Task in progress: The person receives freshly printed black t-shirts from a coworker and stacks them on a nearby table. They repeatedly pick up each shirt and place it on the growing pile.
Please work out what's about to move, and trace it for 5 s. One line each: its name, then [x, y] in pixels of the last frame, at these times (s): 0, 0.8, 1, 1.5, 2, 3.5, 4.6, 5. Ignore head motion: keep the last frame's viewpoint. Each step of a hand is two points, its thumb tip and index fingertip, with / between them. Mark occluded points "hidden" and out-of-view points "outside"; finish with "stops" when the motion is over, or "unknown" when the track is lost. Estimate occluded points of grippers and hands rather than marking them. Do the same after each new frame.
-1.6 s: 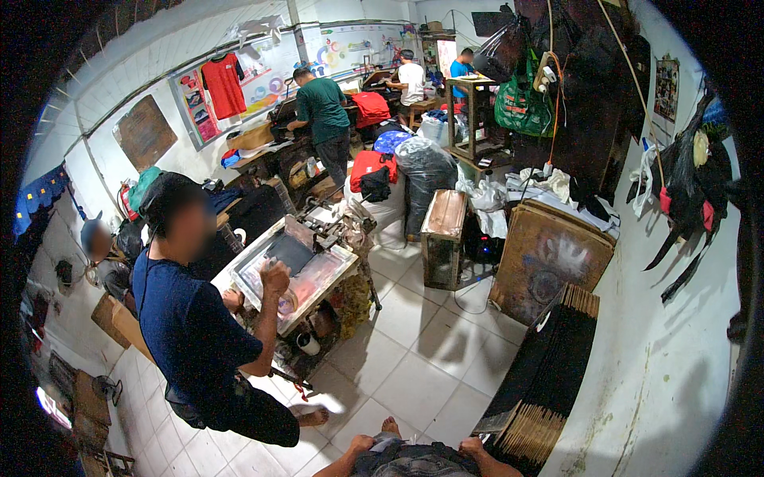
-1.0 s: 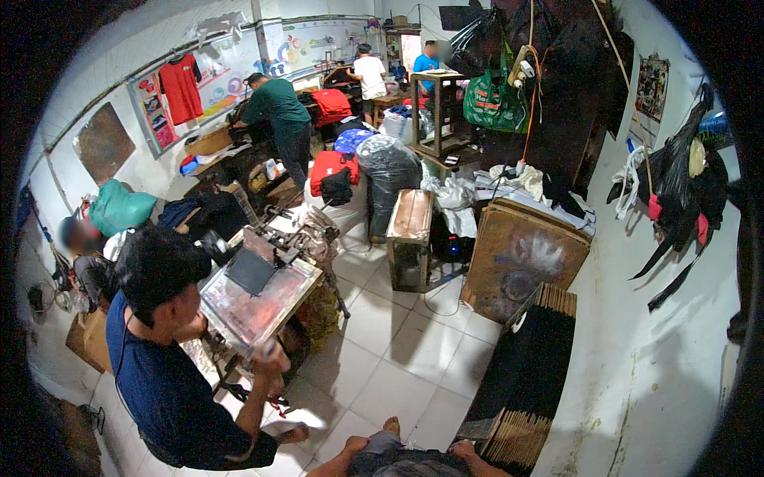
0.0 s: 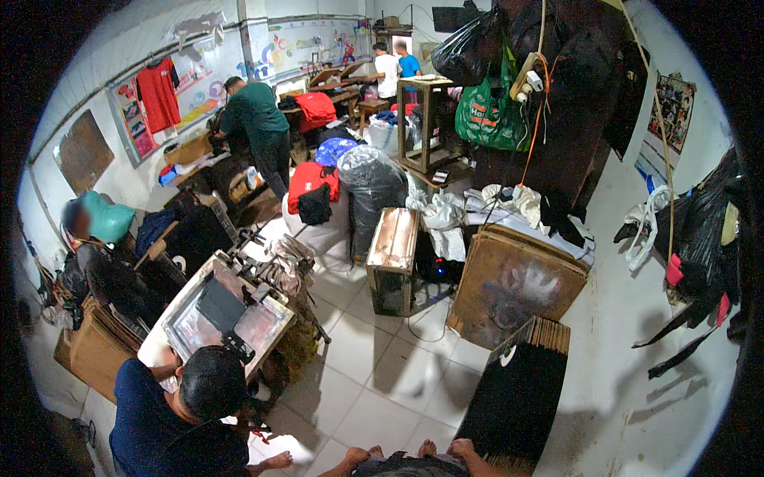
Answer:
left hand: [368, 461]/[368, 458] [386, 455]/[385, 455] [386, 452]/[385, 451] [385, 454]/[379, 457] [378, 456]/[371, 460] outside outside outside
right hand: [449, 451]/[450, 448] [452, 436]/[454, 436] [457, 436]/[460, 435] [454, 439]/[456, 440] [451, 448]/[455, 446] outside outside outside

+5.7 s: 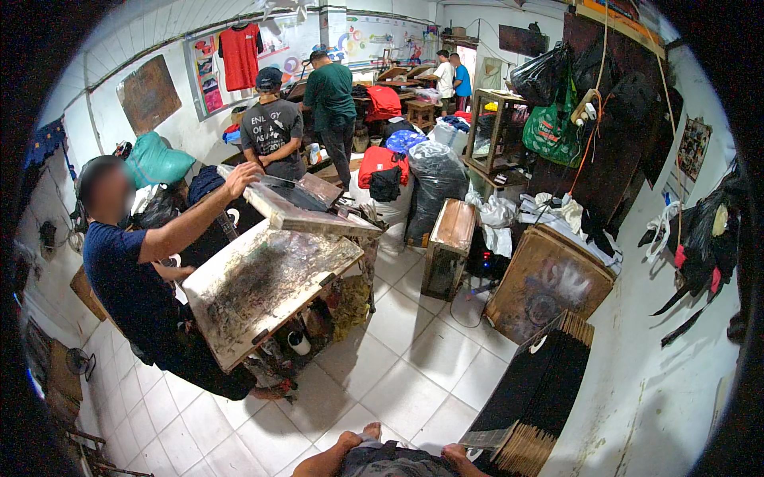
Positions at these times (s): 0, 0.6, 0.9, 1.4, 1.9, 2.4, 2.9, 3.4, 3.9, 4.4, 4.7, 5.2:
left hand: [361, 443]/[357, 442] [361, 439]/[357, 441] [361, 439]/[356, 441] [361, 441]/[356, 442] [361, 440]/[355, 442] [359, 444]/[355, 443] [359, 443]/[354, 442] [355, 440]/[352, 439] [353, 432]/[350, 431] [361, 414]/[358, 414] [365, 406]/[364, 406] [372, 429]/[371, 429]
right hand: [441, 454]/[441, 452] [439, 455]/[442, 454] [440, 448]/[439, 450] [439, 449]/[440, 450] [437, 451]/[439, 454] [440, 448]/[442, 452] [439, 447]/[440, 447] [435, 447]/[435, 448] [429, 446]/[430, 446] [420, 455]/[421, 455] [426, 455]/[427, 454] [442, 449]/[443, 447]

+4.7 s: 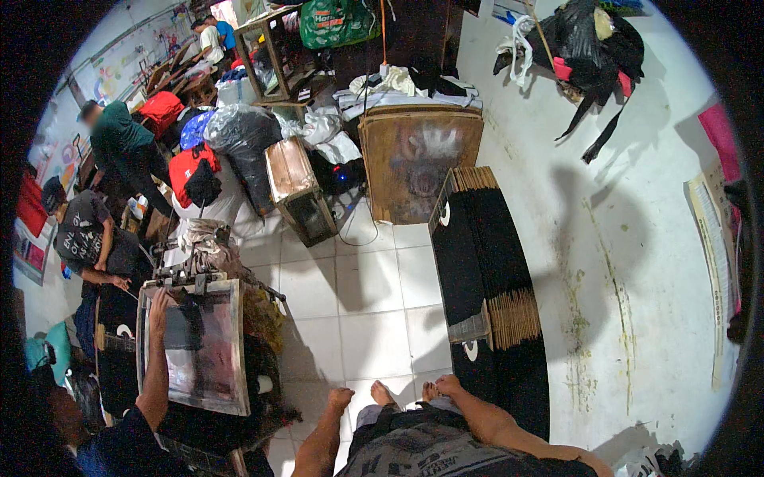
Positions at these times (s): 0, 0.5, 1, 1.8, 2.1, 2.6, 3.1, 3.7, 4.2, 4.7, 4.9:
left hand: [354, 394]/[353, 394] [377, 405]/[377, 405] [380, 404]/[378, 406] [382, 407]/[377, 409] [380, 410]/[379, 406] [380, 408]/[377, 409] [379, 410]/[378, 410] [382, 412]/[380, 412] [382, 417]/[379, 416] stops
right hand: [436, 386]/[437, 383] [444, 371]/[443, 368] [446, 372]/[451, 375] [444, 367]/[445, 368] [447, 372]/[448, 370] [447, 372]/[447, 374] [445, 369]/[445, 369] [446, 368]/[446, 371] [443, 377]/[441, 374] [449, 375]/[448, 374] [449, 379]/[448, 379]

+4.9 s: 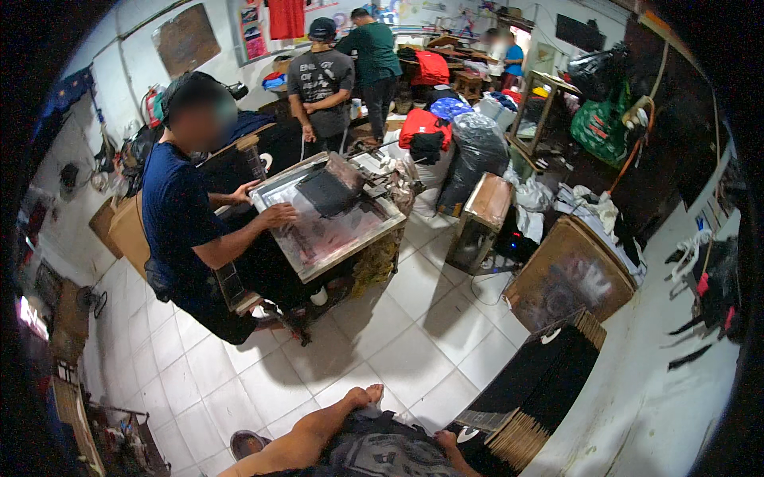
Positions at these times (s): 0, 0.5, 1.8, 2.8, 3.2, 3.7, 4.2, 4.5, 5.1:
black t-shirt on printing board: [272, 253] [272, 253] [305, 297] [405, 389] [381, 430] [388, 453] [399, 458] stops
left hand: [366, 403]/[364, 401] [254, 338]/[254, 338] [230, 344]/[240, 326] [410, 400]/[417, 373] [387, 436]/[397, 417] [340, 418]/[348, 403] [324, 419]/[329, 409] [312, 415]/[316, 406] [302, 407]/[305, 399]
right hand: [432, 434]/[431, 434] [421, 405]/[421, 405] [375, 344]/[376, 341] [379, 422]/[385, 425] [358, 452]/[358, 454] [359, 468]/[366, 471] [376, 475]/[382, 476] outside outside

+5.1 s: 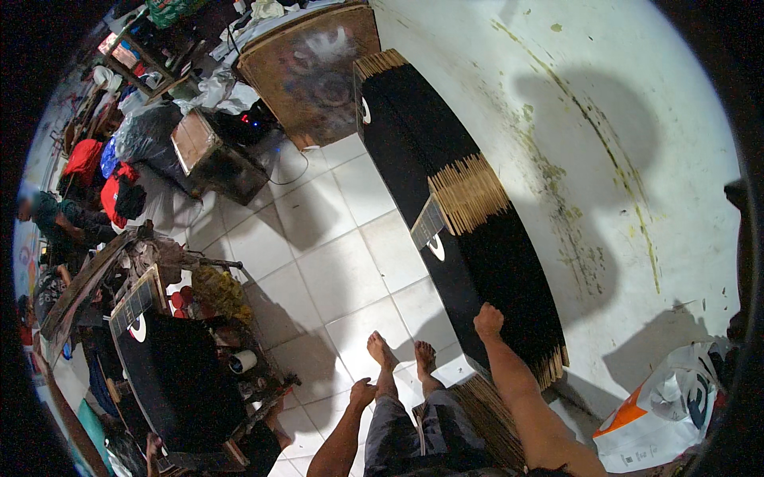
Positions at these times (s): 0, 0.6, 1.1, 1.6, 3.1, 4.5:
black t-shirt on printing board: [461, 293] [455, 302] [398, 272] stops
left hand: [377, 387]/[368, 380] [368, 395]/[358, 387] [363, 386]/[354, 378] [343, 377]/[337, 371] [339, 340]/[341, 343] [343, 345]/[347, 351]
right hand: [482, 314]/[485, 310] [485, 319]/[489, 313] [476, 329]/[481, 324] [469, 340]/[475, 338] [408, 270]/[418, 269] [412, 269]/[417, 271]

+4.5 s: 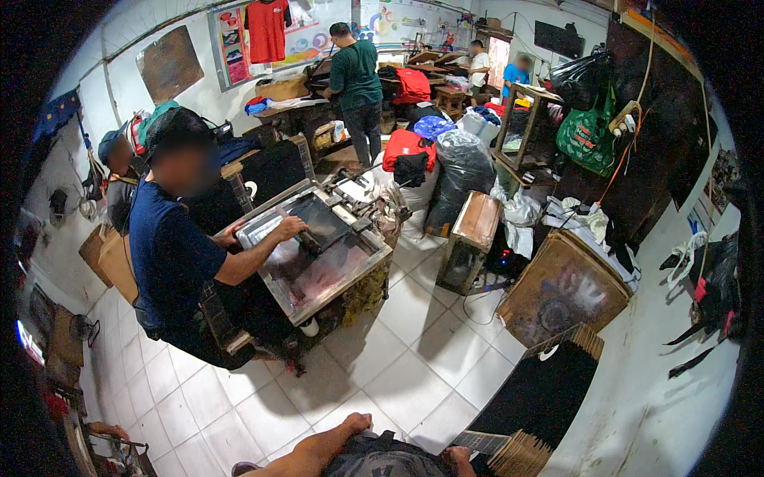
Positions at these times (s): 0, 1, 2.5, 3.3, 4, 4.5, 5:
black t-shirt on printing board: [260, 292] [260, 292] [249, 252] [336, 364] [377, 381] [423, 408] [435, 426]
left hand: [370, 421]/[364, 424] [370, 418]/[365, 422] [200, 325]/[203, 329] [258, 433]/[264, 409] [278, 386]/[287, 376] [440, 429]/[452, 400] [455, 445]/[467, 428]
right hand: [447, 449]/[446, 453] [447, 446]/[447, 451] [286, 280]/[285, 280] [421, 383]/[420, 375] [393, 405]/[399, 412] [418, 445]/[408, 444] [451, 454]/[441, 456]

